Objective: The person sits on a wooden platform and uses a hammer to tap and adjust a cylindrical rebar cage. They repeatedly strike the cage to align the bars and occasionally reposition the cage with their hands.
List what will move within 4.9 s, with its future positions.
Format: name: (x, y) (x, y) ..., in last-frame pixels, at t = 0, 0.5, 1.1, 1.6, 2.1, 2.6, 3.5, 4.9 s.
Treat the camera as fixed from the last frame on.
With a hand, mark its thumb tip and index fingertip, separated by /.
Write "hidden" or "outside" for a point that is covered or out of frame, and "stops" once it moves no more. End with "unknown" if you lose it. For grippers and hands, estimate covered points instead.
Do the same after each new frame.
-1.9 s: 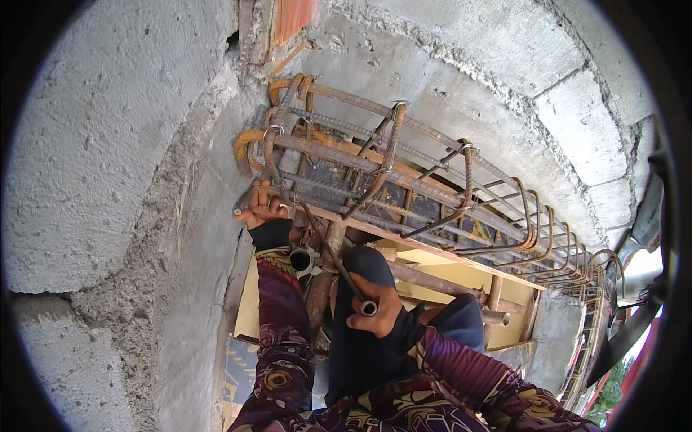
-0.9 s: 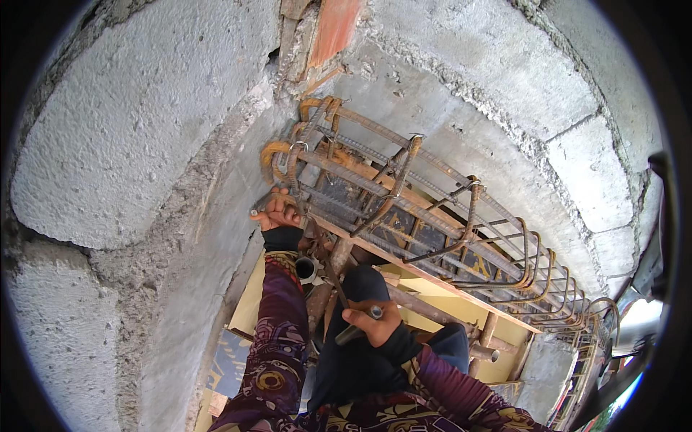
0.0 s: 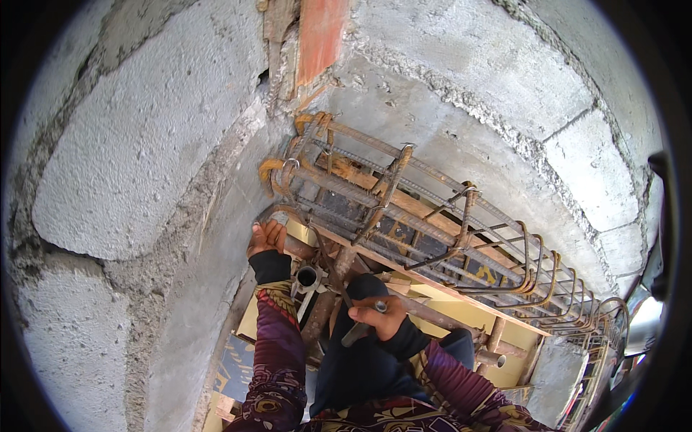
T-handled metal wire twisting tool: (342, 289) (336, 289) (332, 298) (327, 296) (344, 311) (357, 330) (366, 330) (415, 293)
left hand: (255, 227)/(265, 223) (254, 222)/(263, 222) (254, 218)/(262, 219) (303, 230)/(298, 223) (299, 228)/(285, 229) (306, 221)/(292, 229) (317, 251)/(311, 250) (375, 244)/(381, 232)
right hand: (354, 309)/(353, 313) (345, 316)/(344, 320) (332, 320)/(332, 311) (319, 304)/(316, 302) (358, 308)/(335, 322) (376, 343)/(363, 351) (392, 342)/(374, 332) (487, 230)/(497, 208)

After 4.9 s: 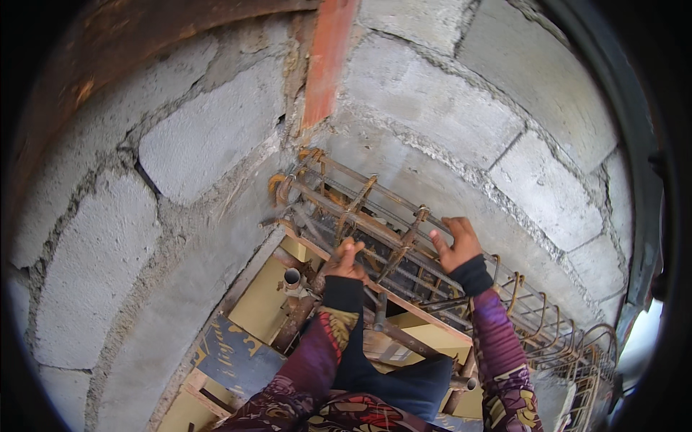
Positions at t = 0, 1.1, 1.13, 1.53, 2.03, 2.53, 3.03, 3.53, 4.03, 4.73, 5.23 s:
T-handled metal wire twisting tool: (373, 289) (347, 297) (343, 298) (347, 313) (353, 337) (374, 332) (373, 325) (378, 328) (371, 327) (391, 356) outside
left hand: (342, 244)/(349, 239) (340, 246)/(348, 248) (334, 254)/(344, 255) (358, 296)/(366, 303) (372, 325)/(369, 328) (378, 331)/(372, 334) (388, 330)/(374, 338) (384, 325)/(380, 332) (378, 326)/(376, 333) (355, 305)/(375, 328) (445, 298)/(447, 286)
right hand: (430, 235)/(442, 221) (428, 232)/(442, 219) (420, 252)/(434, 233) (365, 354)/(370, 337) (360, 349)/(362, 346) (374, 346)/(374, 344) (373, 345)/(371, 345) (374, 345)/(372, 344) (376, 347)/(375, 346) (409, 385)/(408, 378) outside

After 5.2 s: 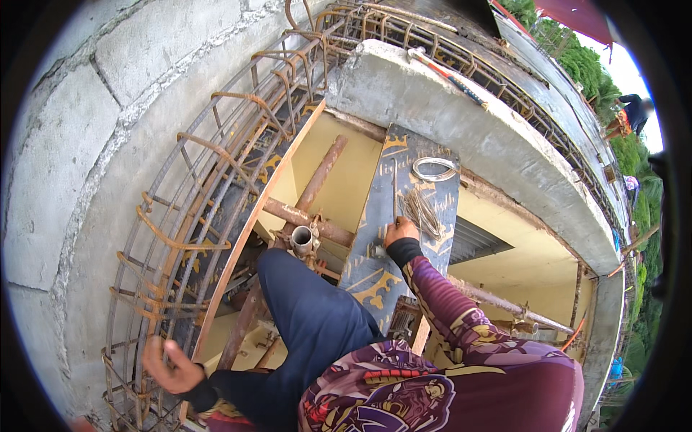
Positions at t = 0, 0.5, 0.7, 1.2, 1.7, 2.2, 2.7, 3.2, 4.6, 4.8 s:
T-handled metal wire twisting tool: (395, 207) (403, 146) (404, 145) (400, 168) stops
short folded tie wire: hidden hidden hidden hidden hidden hidden (249, 357) (258, 403) (277, 423) (273, 423)
left hand: (170, 343)/(159, 338) (148, 318)/(134, 313) (147, 322)/(132, 316) (145, 323)/(130, 317) (149, 313)/(133, 308) (191, 320)/(150, 312) (270, 368)/(246, 359) (271, 416)/(256, 405) outside/(296, 428) outside/(293, 427)
right hand: (391, 223)/(395, 223) (398, 156)/(402, 159) (398, 156)/(402, 157) (405, 181)/(411, 180) (401, 234)/(415, 233) (382, 213)/(388, 213) (263, 355)/(247, 347) (257, 390)/(241, 388) (269, 413)/(263, 414) (263, 411)/(257, 411)

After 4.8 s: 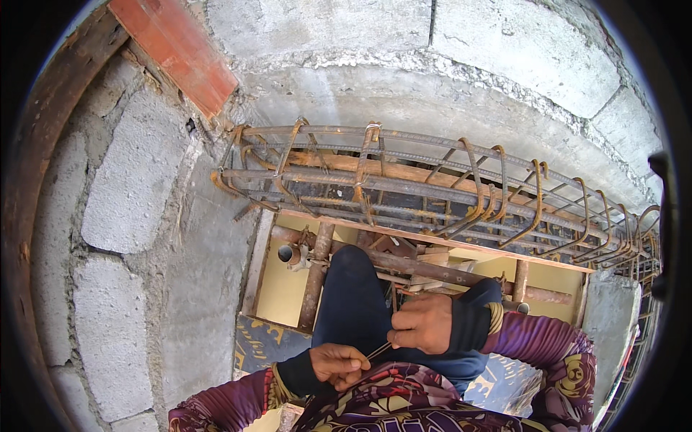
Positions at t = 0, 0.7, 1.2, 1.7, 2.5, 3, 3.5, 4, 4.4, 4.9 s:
T-handled metal wire twisting tool: (553, 356) (553, 356) (553, 356) (553, 356) (558, 353) (561, 352) (561, 356) (518, 373) (361, 283) (338, 276)
short folded tie wire: (378, 351) (344, 301) (296, 237) hidden hidden hidden hidden hidden hidden hidden
left hand: (357, 361)/(369, 366) (331, 320)/(338, 321) (292, 241)/(298, 242) (286, 220)/(285, 217) (289, 211)/(288, 207) (275, 201)/(270, 200) (260, 199)/(255, 199) (286, 217)/(282, 214) (301, 215)/(291, 216) (295, 217)/(292, 215)
right hand: (404, 343)/(400, 337) (359, 290)/(370, 287) (342, 268)/(354, 253) (387, 299)/(393, 291) (514, 317)/(520, 314) (562, 352)/(557, 362) (555, 351)/(557, 355) (518, 367)/(516, 369) (365, 296)/(361, 302) (333, 277)/(334, 283)

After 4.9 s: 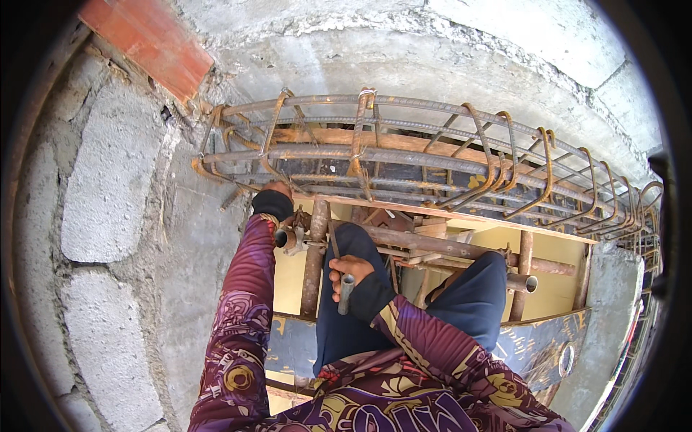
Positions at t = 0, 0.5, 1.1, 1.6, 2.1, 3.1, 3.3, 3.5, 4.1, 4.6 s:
T-handled metal wire twisting tool: (337, 257) (334, 257) (326, 254) (344, 248) (356, 258) (341, 261) (347, 259) (345, 258) (360, 261) (362, 263)
left hand: (287, 198)/(283, 197) (295, 196)/(291, 195) (313, 206)/(314, 203) (327, 201)/(330, 203) (335, 197)/(333, 201) (319, 202)/(326, 201) (321, 201)/(327, 199) (324, 196)/(332, 196) stops
right hand: (333, 260)/(334, 266) (319, 274)/(323, 276) (322, 282)/(323, 278) (361, 272)/(366, 258) (410, 263)/(409, 263) (375, 281)/(373, 257) (382, 283)/(376, 257) (385, 285)/(375, 260) (413, 261)/(408, 272) (387, 273)/(392, 270)

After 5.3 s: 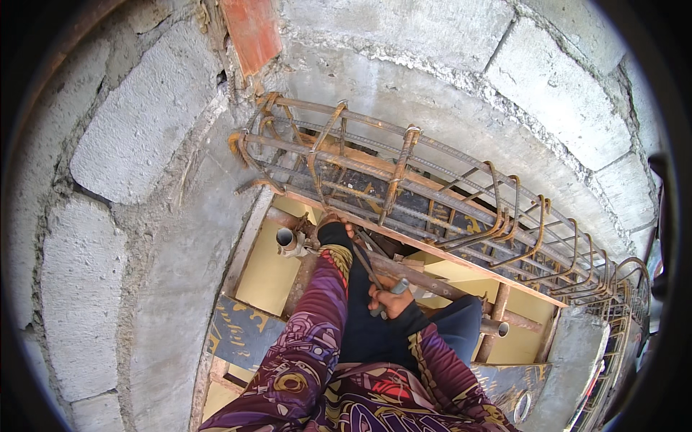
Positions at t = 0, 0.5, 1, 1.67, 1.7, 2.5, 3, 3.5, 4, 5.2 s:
T-handled metal wire twisting tool: (370, 272) (370, 261) (376, 266) (355, 265) (356, 264) (360, 267) (379, 269) (372, 264) (369, 257) (353, 247)
left hand: (330, 212)/(339, 217) (325, 207)/(334, 213) (326, 209)/(334, 214) (322, 213)/(326, 215) (324, 214)/(328, 215) (330, 202)/(334, 217) (334, 210)/(337, 216) (328, 208)/(334, 214) (322, 214)/(329, 216) (332, 215)/(318, 201)
right hand: (376, 293)/(368, 280) (386, 293)/(381, 271) (406, 276)/(381, 275) (363, 305)/(365, 277) (360, 306)/(364, 274) (379, 295)/(372, 269) (399, 295)/(413, 265) (390, 262)/(380, 265) (377, 278)/(375, 272) (359, 289)/(361, 264)

